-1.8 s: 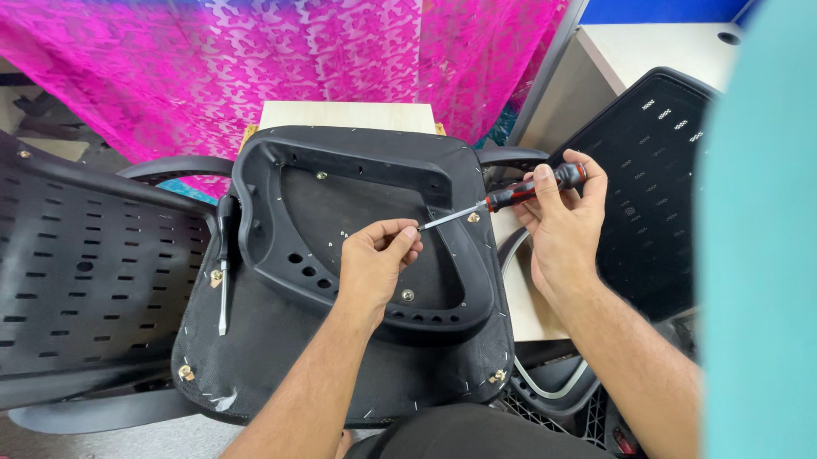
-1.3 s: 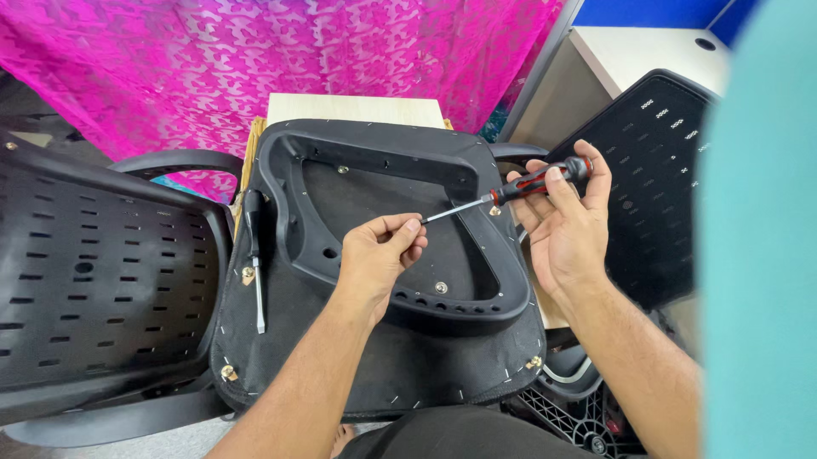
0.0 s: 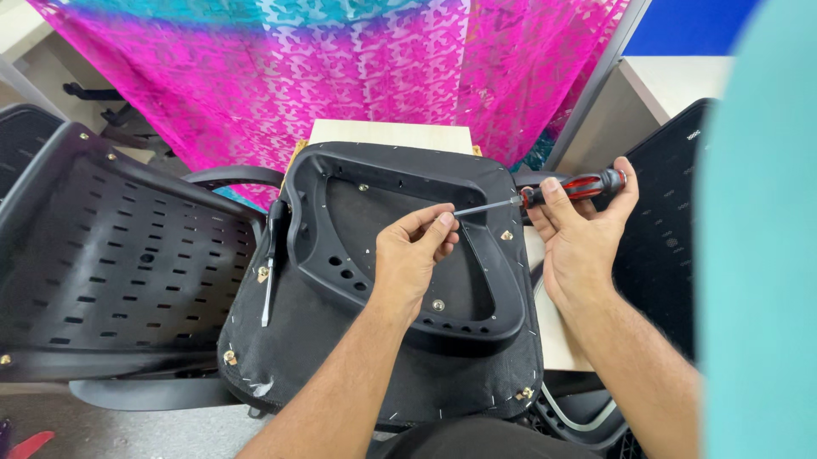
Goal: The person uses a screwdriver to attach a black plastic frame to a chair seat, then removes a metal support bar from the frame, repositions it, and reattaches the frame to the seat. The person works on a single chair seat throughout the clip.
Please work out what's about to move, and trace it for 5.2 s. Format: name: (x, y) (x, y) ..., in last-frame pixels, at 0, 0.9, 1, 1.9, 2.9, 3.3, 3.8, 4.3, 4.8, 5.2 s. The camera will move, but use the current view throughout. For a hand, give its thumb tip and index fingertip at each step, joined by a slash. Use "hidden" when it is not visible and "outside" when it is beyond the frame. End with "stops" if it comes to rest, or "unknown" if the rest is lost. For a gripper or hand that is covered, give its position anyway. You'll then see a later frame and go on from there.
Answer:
red and black screwdriver: (551, 193) (547, 193) (548, 192) (576, 186) (590, 194) (584, 195) (576, 193) (530, 209) (511, 211) (509, 206)
black plastic armrest frame: (398, 249) (398, 249) (398, 249) (402, 247) (390, 253) (387, 260) (386, 273) stops
small screw: (453, 214) (449, 217) (450, 215) (467, 202) (475, 209) (474, 212) (472, 227) (469, 260) stops
left hand: (449, 217)/(454, 208) (441, 220)/(447, 219) (443, 219)/(449, 218) (472, 248)/(444, 252) (510, 276)/(467, 258) (502, 282)/(447, 245) (506, 302)/(450, 257) (509, 298)/(450, 260) (509, 297)/(454, 268) (506, 294)/(461, 273)
right hand: (551, 186)/(620, 161) (545, 186)/(616, 159) (548, 187)/(619, 160) (582, 177)/(659, 157) (594, 185)/(670, 168) (586, 188)/(662, 167) (569, 192)/(651, 157) (510, 219)/(569, 157) (491, 225)/(533, 160) (491, 221)/(531, 150)

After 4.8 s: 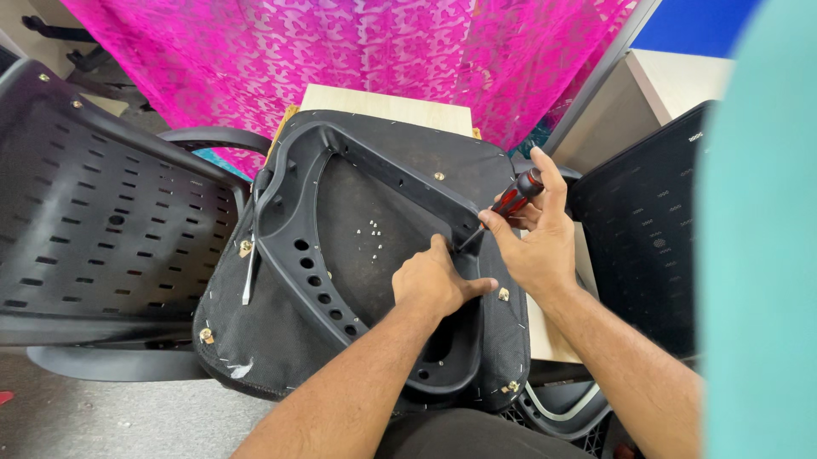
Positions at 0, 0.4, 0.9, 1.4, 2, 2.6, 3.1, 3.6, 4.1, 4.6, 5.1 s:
red and black screwdriver: (508, 204) (507, 199) (505, 192) (503, 195) (493, 194) (480, 196) (492, 199) (494, 201) (492, 194) stops
left hand: (496, 291)/(442, 256) (493, 288)/(448, 263) (461, 254)/(452, 261) stops
right hand: (486, 216)/(538, 153) (486, 212)/(537, 142) (501, 202)/(528, 139) (505, 185)/(523, 145) (489, 190)/(497, 141) (470, 201)/(475, 162) (483, 188)/(492, 153) (483, 193)/(497, 147) (489, 187)/(496, 136) (471, 183)/(487, 140) (485, 184)/(497, 140)

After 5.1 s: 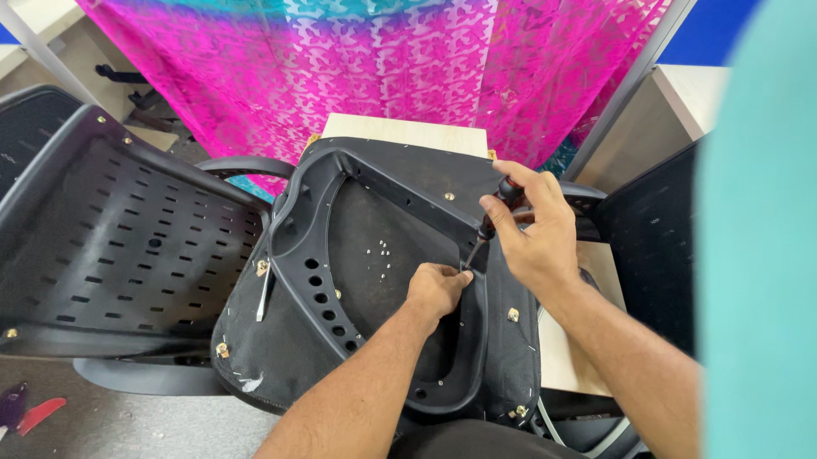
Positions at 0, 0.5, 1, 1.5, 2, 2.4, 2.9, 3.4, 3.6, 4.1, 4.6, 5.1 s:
red and black screwdriver: (495, 214) (487, 212) (485, 213) (482, 208) (476, 212) (475, 213) (468, 213) (471, 212) (491, 209) (481, 221) (473, 215) (460, 210)
right hand: (485, 207)/(496, 165) (484, 210)/(491, 162) (479, 215)/(477, 161) (485, 205)/(477, 154) (480, 208)/(465, 168) (474, 207)/(464, 165) (467, 219)/(456, 174) (471, 213)/(461, 162) (477, 208)/(491, 163) (478, 216)/(492, 171) (464, 207)/(480, 178) (456, 206)/(467, 160)

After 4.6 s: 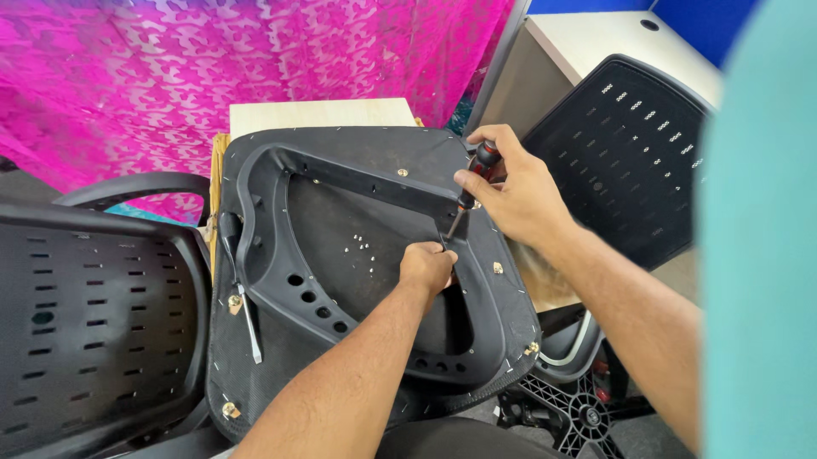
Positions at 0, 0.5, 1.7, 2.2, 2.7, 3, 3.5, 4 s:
left hand: (453, 257)/(452, 265) (453, 257)/(453, 265) (449, 255)/(449, 257) (448, 257)/(444, 253) (453, 258)/(446, 253) (452, 257)/(445, 251) (452, 257)/(454, 260) (449, 253)/(445, 247)
right hand: (463, 177)/(474, 144) (455, 177)/(457, 129) (467, 174)/(476, 141) (460, 183)/(459, 130) (470, 173)/(463, 136) (458, 190)/(451, 146) (475, 176)/(486, 145) (464, 185)/(487, 158)

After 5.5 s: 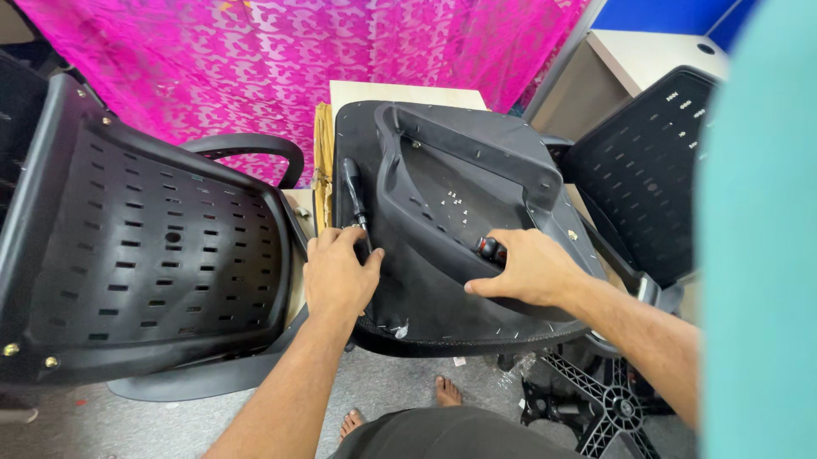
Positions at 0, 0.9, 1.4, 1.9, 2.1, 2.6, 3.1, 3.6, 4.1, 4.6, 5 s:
red and black screwdriver: (490, 250) (641, 248) (772, 247) (594, 287) (581, 272) (564, 251) (517, 247) (512, 244) (517, 242) (659, 326) (664, 368)
black plastic armrest frame: (470, 204) (713, 194) (628, 204) (501, 221) (492, 211) (426, 173) (194, 168) (195, 225) (219, 250) (245, 246) (245, 246)
left hand: (380, 253)/(363, 234) (436, 244)/(406, 225) (549, 273)/(522, 263) (424, 239)/(380, 228) (418, 223)/(380, 214) (333, 209)/(318, 205) (215, 241)/(235, 256) (240, 262)/(273, 249) (180, 345)/(214, 333) (163, 353)/(193, 356) (216, 372)/(228, 371)
right hand: (473, 289)/(490, 252) outside/(752, 213) outside/(716, 227) (571, 241)/(561, 252) (557, 233)/(551, 241) (546, 217)/(519, 194) (495, 201)/(478, 182) (489, 198)/(482, 180) (498, 194)/(489, 183) (649, 260)/(656, 271) (633, 306)/(649, 323)

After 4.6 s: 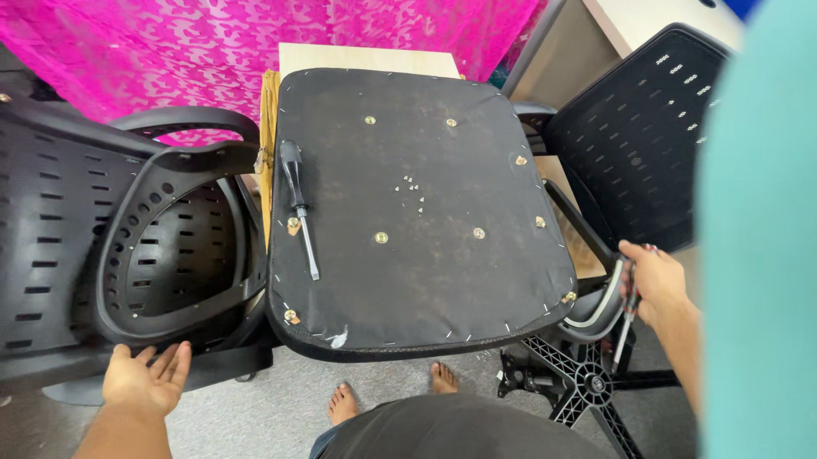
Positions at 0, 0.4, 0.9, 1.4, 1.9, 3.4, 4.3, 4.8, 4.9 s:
red and black screwdriver: (629, 312) (638, 348) hidden hidden hidden (530, 170) (606, 156) (666, 101) (613, 157)
black plastic armrest frame: (587, 270) (577, 254) (570, 265) (617, 250) (601, 113) (432, 208) (478, 212) stops
curved grey metal strip: (585, 321) (570, 319) (558, 330) (586, 292) (553, 166) (412, 278) (452, 267) (349, 121) (287, 121)
left hand: (119, 350)/(155, 349) (170, 370)/(187, 365) (120, 347)/(118, 338) (141, 211)/(138, 201) (363, 123)/(373, 138) (344, 210)/(308, 205) (368, 136)/(372, 134) (334, 106)/(333, 105) (336, 109)/(337, 105)
right hand: (623, 244)/(630, 255) (611, 285)/(627, 302) (596, 294)/(612, 311) (660, 214)/(654, 217) (651, 158)/(632, 164) (513, 193)/(522, 175) (566, 109)/(547, 102) (587, 112)/(595, 89) (544, 167)/(549, 148)

